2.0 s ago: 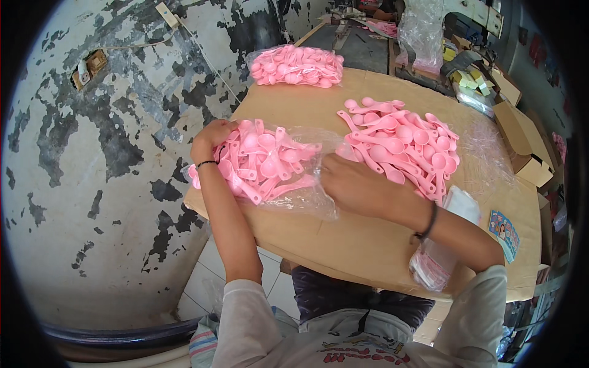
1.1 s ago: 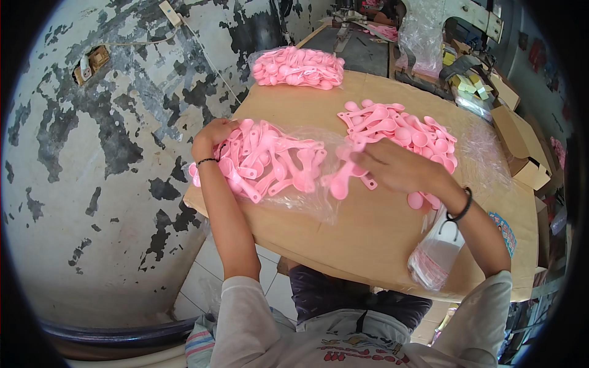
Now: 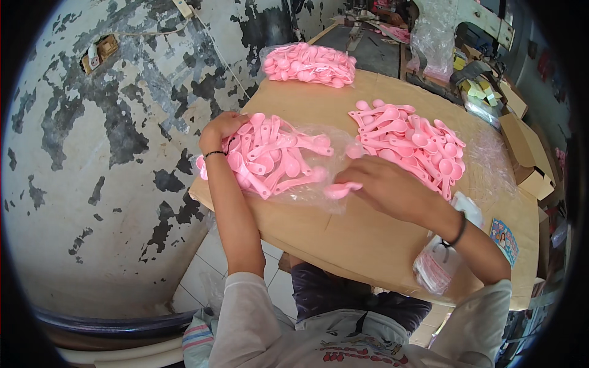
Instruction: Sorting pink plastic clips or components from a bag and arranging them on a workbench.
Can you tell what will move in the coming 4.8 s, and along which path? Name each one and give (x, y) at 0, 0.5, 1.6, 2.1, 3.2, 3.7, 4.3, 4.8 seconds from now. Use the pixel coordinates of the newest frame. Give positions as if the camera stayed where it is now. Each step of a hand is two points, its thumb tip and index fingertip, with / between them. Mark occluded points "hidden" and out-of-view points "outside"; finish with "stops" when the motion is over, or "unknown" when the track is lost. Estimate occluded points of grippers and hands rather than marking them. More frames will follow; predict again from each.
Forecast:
pink plastic spoon: hidden hidden hidden hidden (359, 234) (359, 234) (364, 269) (368, 92)
left hand: (251, 116)/(243, 123) (253, 118)/(245, 125) (251, 119)/(241, 123) (256, 118)/(247, 123) (252, 118)/(244, 128) (306, 188)/(310, 153) (374, 282)/(388, 260) (392, 102)/(381, 78)
right hand: (357, 189)/(344, 175) (373, 183)/(364, 168) (336, 162)/(322, 151) (334, 166)/(324, 153) (352, 168)/(345, 167) (349, 180)/(346, 175) (342, 195)/(336, 182) (419, 127)/(415, 114)

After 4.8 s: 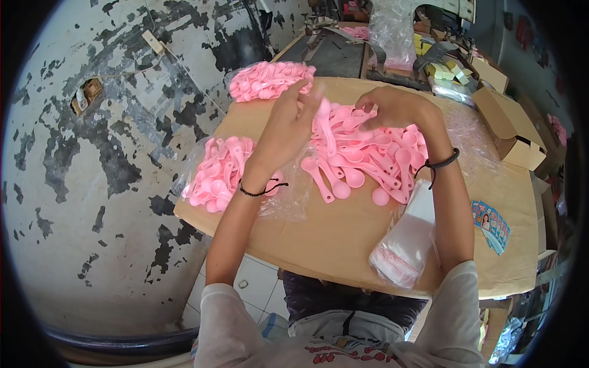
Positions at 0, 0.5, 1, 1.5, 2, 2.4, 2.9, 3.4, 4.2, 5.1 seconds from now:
open clear plastic bag of pink spoons: (230, 175) (230, 175) (230, 175) (230, 175) (233, 177) (234, 171) (208, 180) (208, 180) (208, 180) (246, 166)
pink plastic spoon: (318, 99) (298, 111) stops
stack of small clear plastic sleeves: (406, 237) (418, 232) (418, 228) (398, 244) (389, 250) stops
pink plastic spoon: hidden hidden hidden hidden hidden hidden (341, 124) (322, 86) (253, 137) hidden
left hand: (319, 106)/(310, 86) (418, 255)/(437, 230) (395, 251)/(404, 248) (372, 269)/(370, 251) (223, 158)/(223, 146) (220, 153)/(222, 141) (245, 144)/(240, 115) (326, 114)/(335, 111) (242, 144)/(243, 136) (220, 145)/(214, 148)
right hand: (367, 122)/(364, 110) (352, 11)/(347, 10) outside (325, 179)/(314, 176) (267, 198)/(260, 184) (260, 185)/(264, 178) (324, 128)/(327, 132) (343, 92)/(343, 100) (307, 197)/(303, 189) (260, 199)/(248, 178)

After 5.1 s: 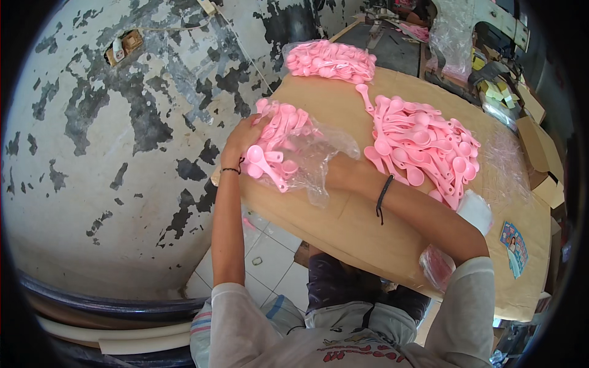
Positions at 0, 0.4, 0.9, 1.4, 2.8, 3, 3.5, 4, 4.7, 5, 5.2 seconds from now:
open clear plastic bag of pink spoons: (287, 147) (262, 161) (272, 158) (277, 160) (278, 161) (278, 161) (275, 160) (274, 161) (276, 155) (274, 158) (279, 157)
handful of pink spoons: hidden hidden hidden hidden (324, 162) (378, 129) hidden hidden hidden hidden hidden
left hand: (256, 123)/(246, 125) (254, 123)/(242, 125) (257, 127)/(250, 124) (255, 121)/(245, 115) (262, 138)/(256, 129) stops
right hand: (294, 184)/(283, 160) (292, 168)/(279, 141) (303, 178)/(290, 154) (373, 134)/(371, 133) (342, 162)/(339, 152) (404, 124)/(394, 110) (320, 174)/(318, 166) (379, 146)/(369, 127) (316, 162)/(310, 150) (321, 162)/(319, 156) (340, 150)/(336, 143)

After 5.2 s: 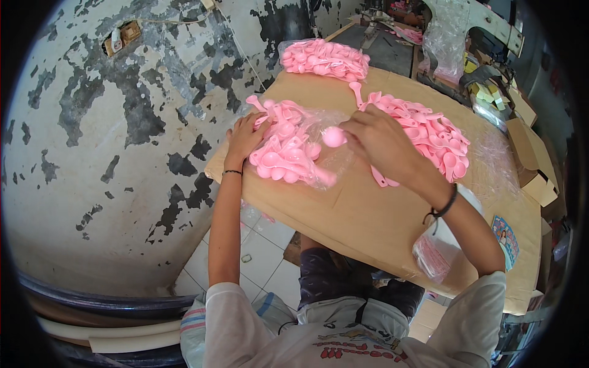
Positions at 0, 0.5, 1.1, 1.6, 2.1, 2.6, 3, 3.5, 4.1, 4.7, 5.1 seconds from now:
handful of pink spoons: (335, 137) (429, 95) hidden hidden hidden hidden hidden hidden hidden hidden hidden
handful of pink spoons: hidden hidden hidden (371, 139) (400, 85) hidden hidden hidden hidden hidden hidden
right hand: (352, 140)/(348, 133) (418, 92)/(411, 74) (320, 173)/(317, 166) (388, 135)/(379, 129) (412, 90)/(405, 79) (335, 171)/(335, 161) (400, 136)/(398, 128) (328, 163)/(319, 150) (327, 147)/(331, 143) (342, 160)/(326, 143) (319, 164)/(301, 149)

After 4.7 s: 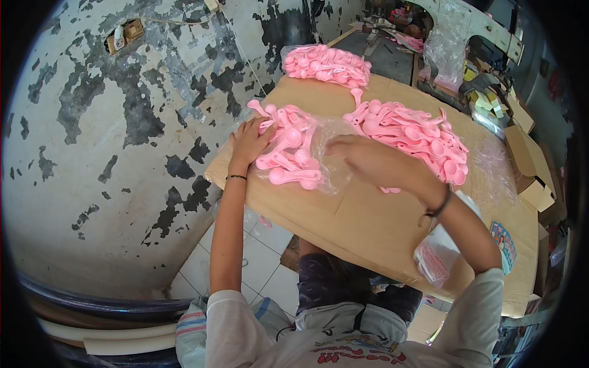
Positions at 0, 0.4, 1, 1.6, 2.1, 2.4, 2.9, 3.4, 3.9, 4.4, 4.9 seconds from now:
open clear plastic bag of pink spoons: (293, 149) (290, 150) (294, 151) (291, 149) (292, 147) (296, 149) (300, 149) (331, 144) stops
handful of pink spoons: hidden hidden hidden hidden (348, 158) (423, 134) (416, 95) (411, 91) (412, 96) (426, 91) (437, 90)
left hand: (277, 128)/(267, 120) (276, 129)/(267, 121) (276, 129)/(266, 121) (279, 129)/(268, 121) (277, 128)/(267, 121) (276, 129)/(265, 121) (272, 111)/(257, 98) (417, 114)/(415, 78) (407, 95)/(422, 74) (403, 97)/(414, 70) (384, 97)/(388, 75)
right hand: (345, 166)/(330, 149) (321, 169)/(303, 154) (412, 121)/(401, 110) (307, 157)/(302, 143) (364, 166)/(361, 153) (431, 152)/(429, 139) (431, 117)/(429, 104) (420, 100)/(419, 89) (427, 98)/(423, 95) (452, 98)/(451, 91) (447, 106)/(446, 98)

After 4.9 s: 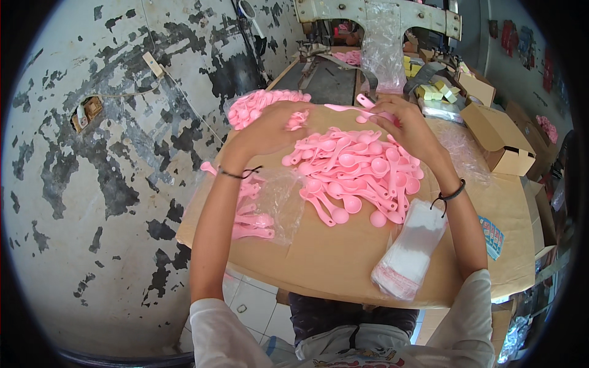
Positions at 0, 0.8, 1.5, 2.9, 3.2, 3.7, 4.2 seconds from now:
open clear plastic bag of pink spoons: (256, 205) (247, 205) (250, 205) (242, 206) (237, 204) (242, 203) (252, 203)
handful of pink spoons: hidden hidden hidden hidden (252, 229) (252, 228) (344, 203)
left hand: (310, 134)/(312, 109) (247, 165)/(250, 156) (245, 167)/(246, 158) (236, 157)/(238, 152) (225, 162)/(226, 160) (226, 162)/(228, 159) (209, 164)/(202, 160)
right hand: (376, 121)/(374, 113) (286, 224)/(281, 217) (365, 150)/(358, 140) (362, 167)/(345, 155) (266, 218)/(265, 213) (271, 223)/(267, 216) (354, 192)/(336, 179)

